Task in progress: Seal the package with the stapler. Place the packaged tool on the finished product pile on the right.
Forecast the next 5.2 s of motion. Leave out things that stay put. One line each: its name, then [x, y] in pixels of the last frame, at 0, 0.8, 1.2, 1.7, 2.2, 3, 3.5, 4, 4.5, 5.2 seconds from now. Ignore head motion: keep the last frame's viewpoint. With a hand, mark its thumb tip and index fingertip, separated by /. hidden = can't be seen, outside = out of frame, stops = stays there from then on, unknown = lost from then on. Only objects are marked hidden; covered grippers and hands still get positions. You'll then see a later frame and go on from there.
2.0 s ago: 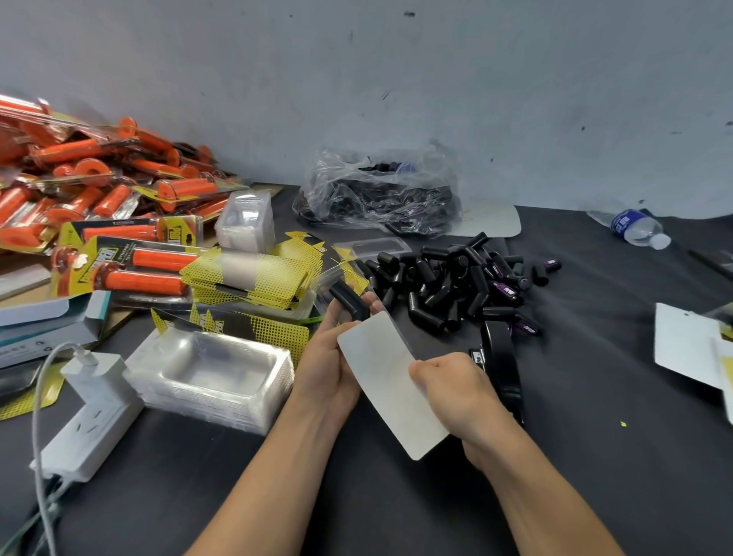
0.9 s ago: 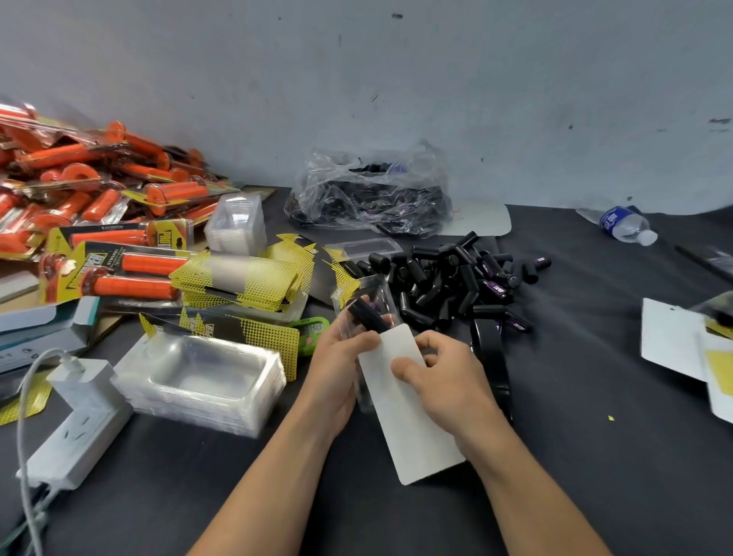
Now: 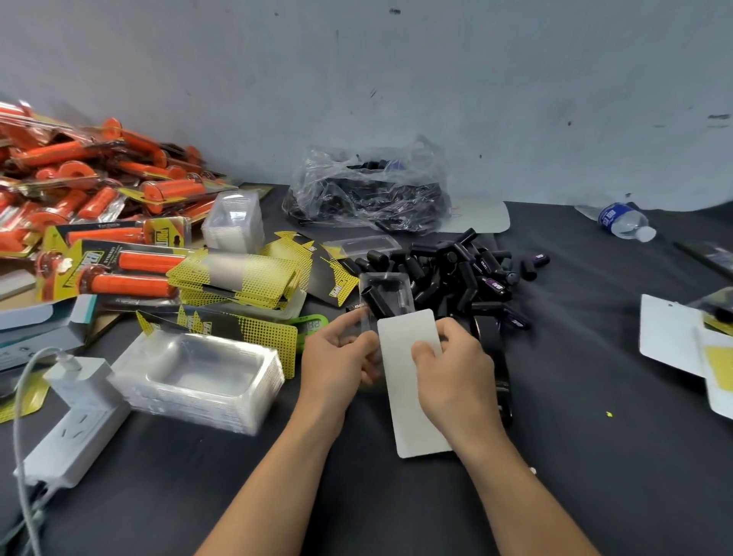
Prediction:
backing card, white with yellow and black front: [417, 384] [416, 447] [427, 452] [427, 452] [407, 413] [398, 403] [411, 416] [415, 402] [414, 402] [412, 393]
clear plastic blister shell: [387, 305] [375, 319] [365, 309] [399, 319] [387, 338] [390, 339] [393, 336] [381, 331] stops
black elbow-shaped tool: [378, 304] [373, 312] [359, 303] [400, 326] [388, 330] [393, 335] [397, 335] [381, 322] stops
left hand: [374, 341]/[377, 310] [353, 336]/[350, 312] [343, 326]/[345, 303] [378, 344]/[384, 329] [364, 336]/[358, 326] [357, 345]/[376, 354] [364, 350]/[366, 348] [363, 347]/[360, 333] [365, 344]/[357, 325] [365, 350]/[360, 334]
right hand: [425, 339]/[424, 346] [409, 382]/[429, 399] [410, 361]/[410, 322] [406, 343]/[410, 331] [386, 417]/[418, 398] [399, 425]/[409, 415] [379, 391]/[403, 399] [388, 376]/[410, 384] [390, 377]/[412, 380] [385, 389]/[412, 352]

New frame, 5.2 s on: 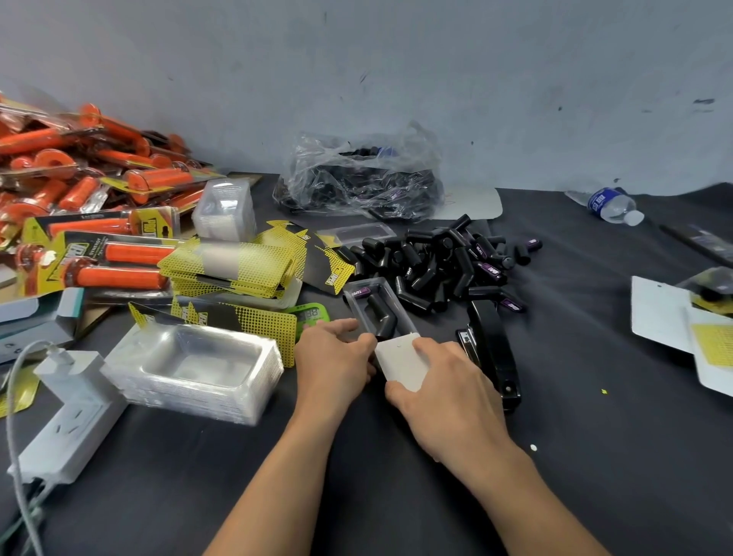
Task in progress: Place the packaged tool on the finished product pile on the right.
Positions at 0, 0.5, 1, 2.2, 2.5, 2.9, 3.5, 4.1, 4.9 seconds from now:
backing card, white with yellow and black front: [412, 378] [411, 369] [409, 368] [432, 411] [422, 403] [407, 376] [379, 347] [375, 346] [374, 352]
clear plastic blister shell: [379, 316] [379, 308] [376, 315] [401, 309] [398, 306] [383, 291] hidden hidden [373, 344]
black elbow-shaped tool: [380, 313] [380, 309] [377, 312] [406, 312] [405, 305] [390, 292] hidden hidden [373, 335]
left hand: [364, 337]/[359, 322] [367, 340]/[344, 295] [373, 335]/[335, 285] [389, 345]/[353, 285] [397, 342]/[383, 312] [374, 313]/[373, 343] [360, 311]/[356, 303] [342, 301]/[343, 308] [382, 325]/[396, 290]
right hand: [387, 375]/[412, 337] [384, 374]/[409, 343] [389, 376]/[412, 338] [431, 356]/[424, 353] [423, 345]/[435, 372] [410, 360]/[404, 363] [405, 374]/[411, 390] [406, 365]/[415, 382] [392, 356]/[415, 347]

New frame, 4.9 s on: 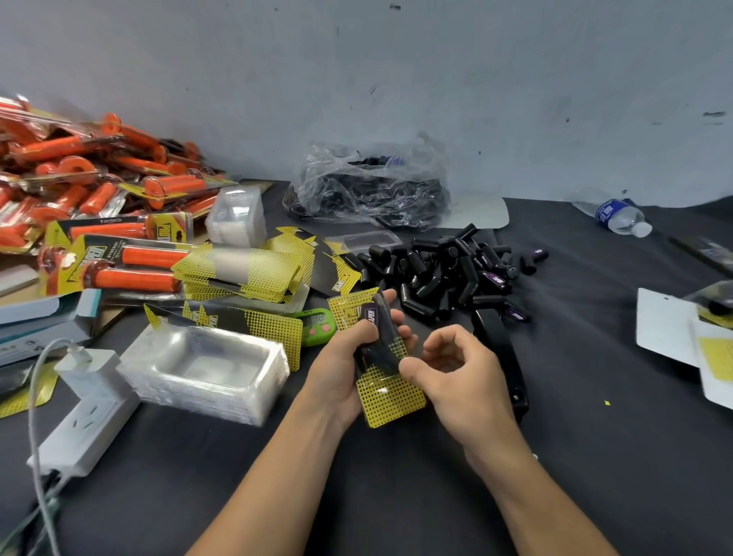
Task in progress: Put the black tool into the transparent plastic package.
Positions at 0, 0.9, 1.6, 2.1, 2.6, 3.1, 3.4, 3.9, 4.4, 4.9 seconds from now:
backing card, white with yellow and black front: [378, 358] [390, 332] [372, 325] [362, 314] [365, 306] [368, 306] [369, 306] [371, 307] [372, 313] [385, 329]
clear plastic blister shell: [377, 350] [389, 327] [369, 319] [358, 307] [360, 300] [364, 301] [365, 301] [367, 301] [368, 307] [383, 323]
black elbow-shaped tool: [377, 340] [383, 325] [364, 318] [350, 309] [351, 305] [356, 305] [357, 305] [359, 306] [360, 309] [375, 322]
black stapler: [500, 359] [500, 359] [453, 367] [451, 389] [420, 408] [412, 401] [413, 398] [414, 399] [426, 395] [472, 365]
left hand: [386, 331]/[400, 298] [394, 324]/[408, 315] [376, 317]/[379, 309] [357, 305]/[369, 297] [352, 303]/[377, 284] [360, 304]/[384, 285] [362, 304]/[385, 284] [368, 304]/[384, 286] [366, 305]/[379, 295] [391, 320]/[395, 308]
right hand: [395, 362]/[419, 353] [415, 368]/[425, 323] [418, 369]/[448, 344] [443, 381]/[426, 378] [396, 418]/[384, 377] [390, 399]/[388, 365] [390, 397]/[389, 365] [391, 390]/[386, 361] [406, 385]/[399, 384] [480, 326]/[475, 305]

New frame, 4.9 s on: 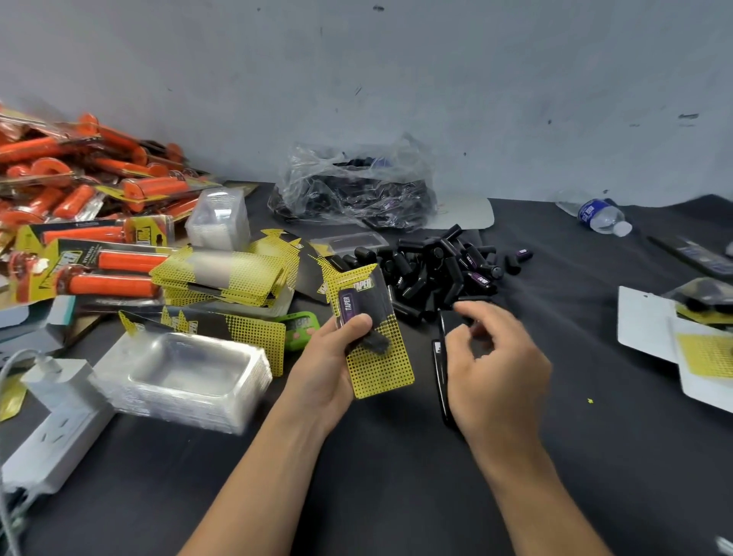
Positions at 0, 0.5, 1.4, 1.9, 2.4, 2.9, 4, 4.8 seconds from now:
backing card, white with yellow and black front: [370, 331] [369, 330] [409, 340] [444, 355] [661, 327] stops
clear plastic blister shell: [368, 326] [368, 325] [404, 339] [439, 351] [662, 317] stops
black elbow-shaped tool: [360, 324] [361, 330] [396, 340] [439, 352] [663, 314] stops
stack of clear plastic blister shells: [182, 381] [182, 381] [182, 381] [182, 381] [182, 381] [182, 381] [200, 380] [191, 380]
clear plastic blister shell: hidden hidden hidden hidden hidden hidden [205, 354] [301, 390]
left hand: [375, 322]/[379, 310] [360, 313]/[380, 306] [356, 331]/[348, 307] [406, 330]/[403, 316] [583, 362]/[597, 332] [526, 352]/[534, 340] [161, 339]/[144, 255] [309, 357]/[329, 325]
right hand: [463, 327]/[459, 306] [394, 375]/[389, 353] [456, 322]/[457, 324] [525, 365]/[523, 366] [665, 418]/[659, 406] [544, 366]/[517, 347] [234, 328]/[234, 333] [336, 305]/[298, 296]

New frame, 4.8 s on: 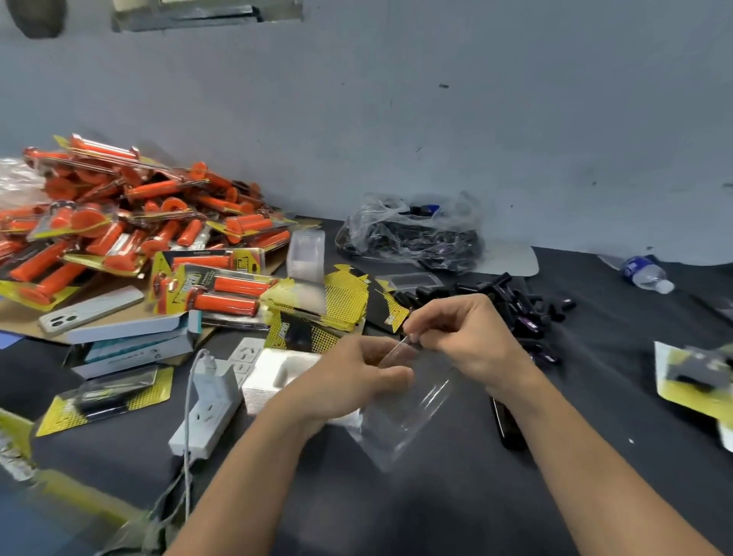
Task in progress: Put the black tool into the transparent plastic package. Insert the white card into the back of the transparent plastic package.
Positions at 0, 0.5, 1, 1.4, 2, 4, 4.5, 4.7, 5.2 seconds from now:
clear plastic blister shell: [403, 404] [432, 368] [438, 365] [433, 370] [439, 375] hidden hidden hidden [429, 360]
black elbow-shaped tool: hidden hidden hidden [485, 331] [465, 368] hidden hidden hidden [428, 363]
backing card, white with yellow and black front: hidden hidden hidden hidden hidden [326, 332] [312, 331] [313, 331] [459, 369]
left hand: [413, 379]/[424, 356] [431, 384]/[421, 348] [411, 329]/[426, 328] [411, 322]/[436, 330] [429, 327]/[459, 340] unknown
right hand: [424, 341]/[404, 333] [505, 350]/[495, 331] [465, 346]/[458, 335] [508, 323]/[491, 326] [476, 346]/[478, 347] [365, 335]/[349, 337] [339, 355]/[343, 346] [347, 333]/[339, 328] [478, 396]/[485, 399]

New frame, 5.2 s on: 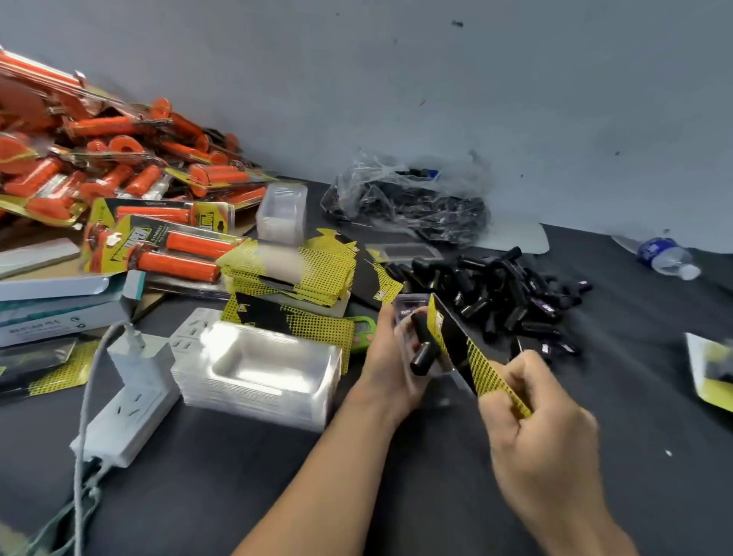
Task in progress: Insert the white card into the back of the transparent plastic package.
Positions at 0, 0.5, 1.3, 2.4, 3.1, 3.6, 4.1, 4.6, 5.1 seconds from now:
clear plastic blister shell: [426, 344] [421, 320] [451, 326] [458, 331] [472, 337] [482, 333] [465, 335] [464, 316] hidden
black elbow-shaped tool: [425, 347] [422, 322] [456, 334] [463, 338] [474, 342] [480, 336] [465, 337] hidden hidden
backing card, white with yellow and black front: [472, 358] [434, 382] [454, 422] [471, 427] [467, 424] [474, 416] [468, 413] [464, 389] [457, 384]
left hand: [393, 298]/[435, 316] [395, 299]/[433, 315] [425, 306]/[455, 328] [431, 349]/[426, 324] [444, 396]/[442, 324] [457, 400]/[454, 310] [431, 358]/[431, 328] [443, 341]/[442, 326] [429, 330]/[427, 364]
right hand: [497, 395]/[507, 400] [416, 444]/[415, 375] [436, 406]/[474, 354] [477, 396]/[478, 360] [490, 389]/[500, 395] [490, 378]/[505, 397] [481, 372]/[505, 411] [470, 401]/[478, 395] [465, 389]/[483, 406]

